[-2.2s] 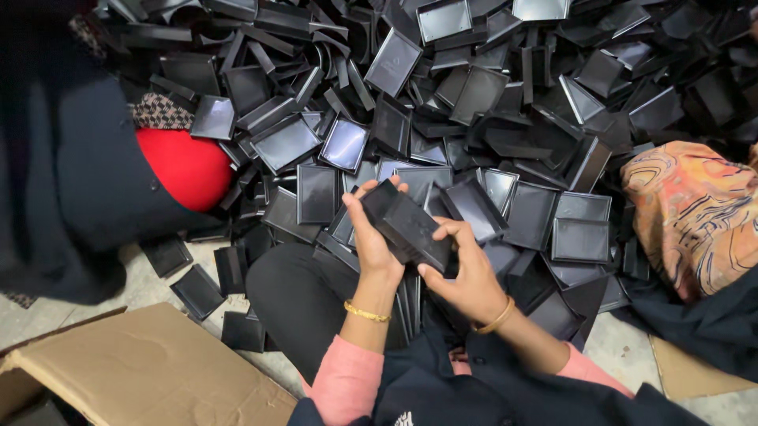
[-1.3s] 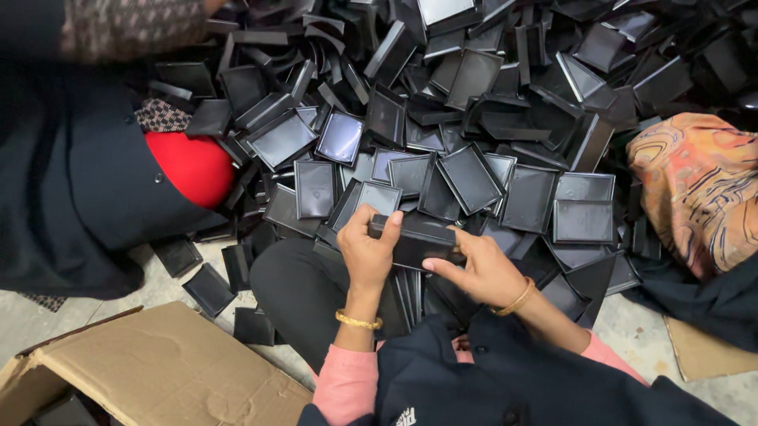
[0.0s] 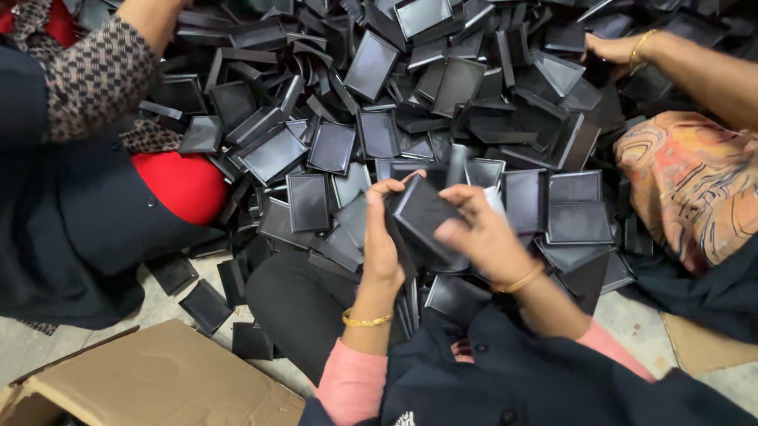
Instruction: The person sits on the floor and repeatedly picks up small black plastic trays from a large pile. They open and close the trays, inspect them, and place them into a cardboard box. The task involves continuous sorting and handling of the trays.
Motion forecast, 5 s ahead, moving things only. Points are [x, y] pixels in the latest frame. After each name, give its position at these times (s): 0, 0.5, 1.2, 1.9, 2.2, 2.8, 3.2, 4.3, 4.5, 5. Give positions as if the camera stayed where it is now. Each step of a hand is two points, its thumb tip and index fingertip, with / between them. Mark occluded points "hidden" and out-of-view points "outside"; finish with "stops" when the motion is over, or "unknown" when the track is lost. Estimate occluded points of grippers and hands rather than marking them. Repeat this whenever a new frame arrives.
black plastic tray lid: [400, 231] [399, 227] [325, 256] hidden hidden hidden hidden hidden hidden hidden
black ribbed plastic tray: [429, 218] [409, 225] [327, 247] hidden hidden hidden hidden hidden hidden hidden
black plastic tray lid: [309, 202] [309, 202] [309, 202] [370, 206] [341, 207] [316, 182] [336, 189] [420, 182] [404, 194] hidden
black ribbed plastic tray: hidden hidden hidden hidden hidden hidden [438, 11] [422, 168] [406, 179] hidden
left hand: [367, 196]/[395, 185] [363, 206]/[391, 177] [288, 249]/[288, 234] [366, 211]/[350, 176] [330, 230]/[335, 187] [263, 183]/[293, 145] [284, 185]/[315, 157] [399, 145]/[383, 161] [385, 174]/[372, 177] [345, 154]/[341, 132]
right hand: [445, 230]/[451, 191] [417, 265]/[416, 215] [442, 225]/[432, 222] [439, 106]/[435, 99] [377, 68]/[386, 38] [500, 208]/[465, 209] [454, 10]/outside [443, 182]/[437, 177] [425, 198]/[431, 193] [437, 119]/[430, 116]

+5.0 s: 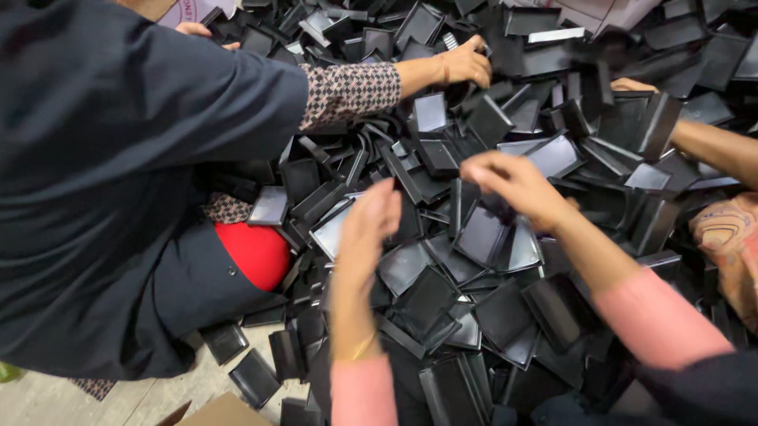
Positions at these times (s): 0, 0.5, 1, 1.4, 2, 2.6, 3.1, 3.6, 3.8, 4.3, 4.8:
black plastic tray lid: hidden [399, 262] [339, 300] [463, 316] [431, 292] [447, 302] hidden hidden hidden hidden hidden
black ribbed plastic tray: hidden hidden [498, 301] [472, 269] [450, 298] [450, 286] hidden hidden hidden hidden hidden
black plastic tray lid: hidden hidden hidden hidden hidden hidden hidden [387, 308] [341, 314] [374, 296] [432, 285]
black ribbed plastic tray: hidden hidden hidden hidden hidden hidden hidden hidden [462, 166] [479, 247] [444, 282]
left hand: [389, 213]/[384, 190] [375, 262]/[347, 228] [319, 306]/[316, 266] [421, 277]/[447, 255] [393, 274]/[426, 254] [404, 296]/[394, 278] [365, 279]/[350, 248] [362, 307]/[354, 274] [329, 307]/[306, 269] [333, 291]/[349, 255] [395, 274]/[409, 236]
right hand: [477, 174]/[469, 171] [440, 218]/[428, 193] [513, 312]/[484, 290] [503, 283]/[517, 267] [481, 353]/[484, 324] [488, 303]/[478, 275] [494, 139]/[493, 133] [474, 153]/[488, 123] [464, 184]/[461, 150] [472, 288]/[476, 229] [450, 336]/[450, 267]

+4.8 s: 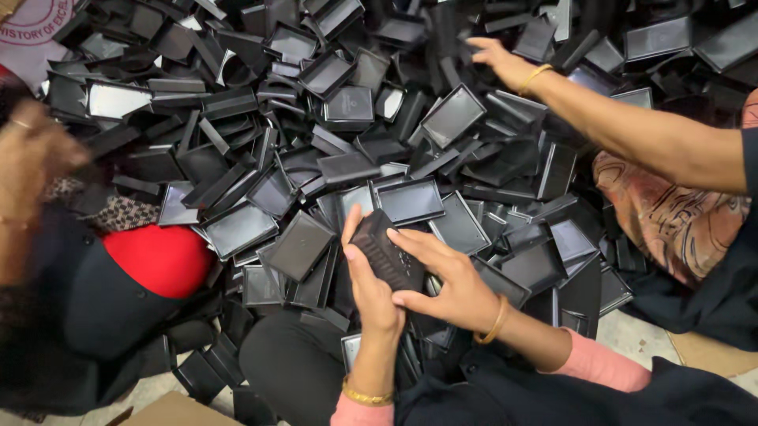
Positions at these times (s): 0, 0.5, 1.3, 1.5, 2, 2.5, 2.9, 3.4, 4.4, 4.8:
black plastic tray lid: [379, 256] [400, 271] hidden hidden hidden hidden hidden hidden hidden hidden
black plastic tray lid: [353, 204] [353, 204] [353, 204] [357, 201] [357, 277] [330, 295] [297, 297] [291, 294] [409, 279] [424, 298]
left hand: [341, 250]/[354, 211] [376, 251]/[363, 258] [377, 192]/[375, 177] [398, 179]/[385, 185] [329, 248]/[317, 217] [273, 270]/[309, 233] [233, 291]/[270, 245] [228, 296]/[262, 250] [370, 237]/[388, 202] [388, 254]/[400, 207]
right hand: [400, 301]/[393, 236] [427, 279]/[411, 257] [450, 132]/[443, 126] [449, 164]/[437, 147] [452, 282]/[436, 249] [436, 134]/[454, 105] [392, 223]/[373, 203] [457, 166]/[442, 163] [436, 295]/[446, 228] [432, 291]/[429, 239]

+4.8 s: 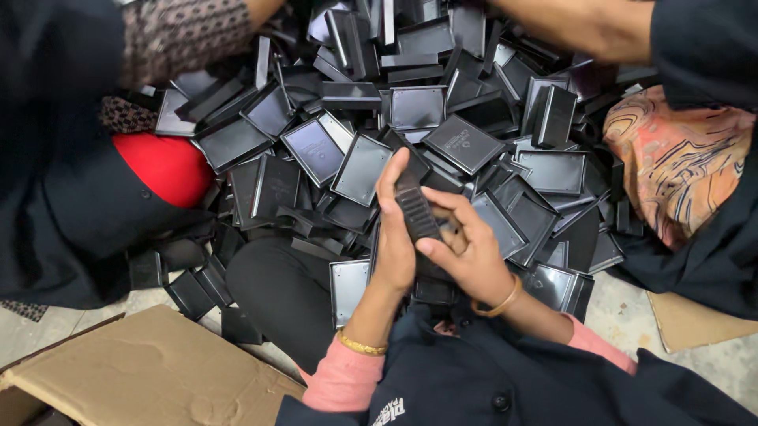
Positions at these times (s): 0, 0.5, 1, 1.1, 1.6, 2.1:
black plastic tray lid: [410, 218] [386, 243] hidden hidden hidden hidden
black ribbed plastic tray: [419, 215] [390, 226] hidden hidden hidden hidden
black plastic tray lid: [362, 169] [362, 169] [362, 169] [385, 156] [355, 178] [386, 206]
black ribbed plastic tray: [463, 143] [463, 143] [464, 130] [441, 137] [394, 188] [402, 201]
left hand: [383, 199]/[399, 155] [353, 215]/[343, 223] [343, 186]/[319, 157] [376, 159]/[349, 118] [359, 180]/[347, 149] [351, 178]/[382, 148]
right hand: [423, 242]/[426, 192] [417, 257]/[406, 224] [428, 151]/[429, 130] [448, 157]/[450, 132] [410, 227]/[417, 188] [417, 231]/[410, 179]

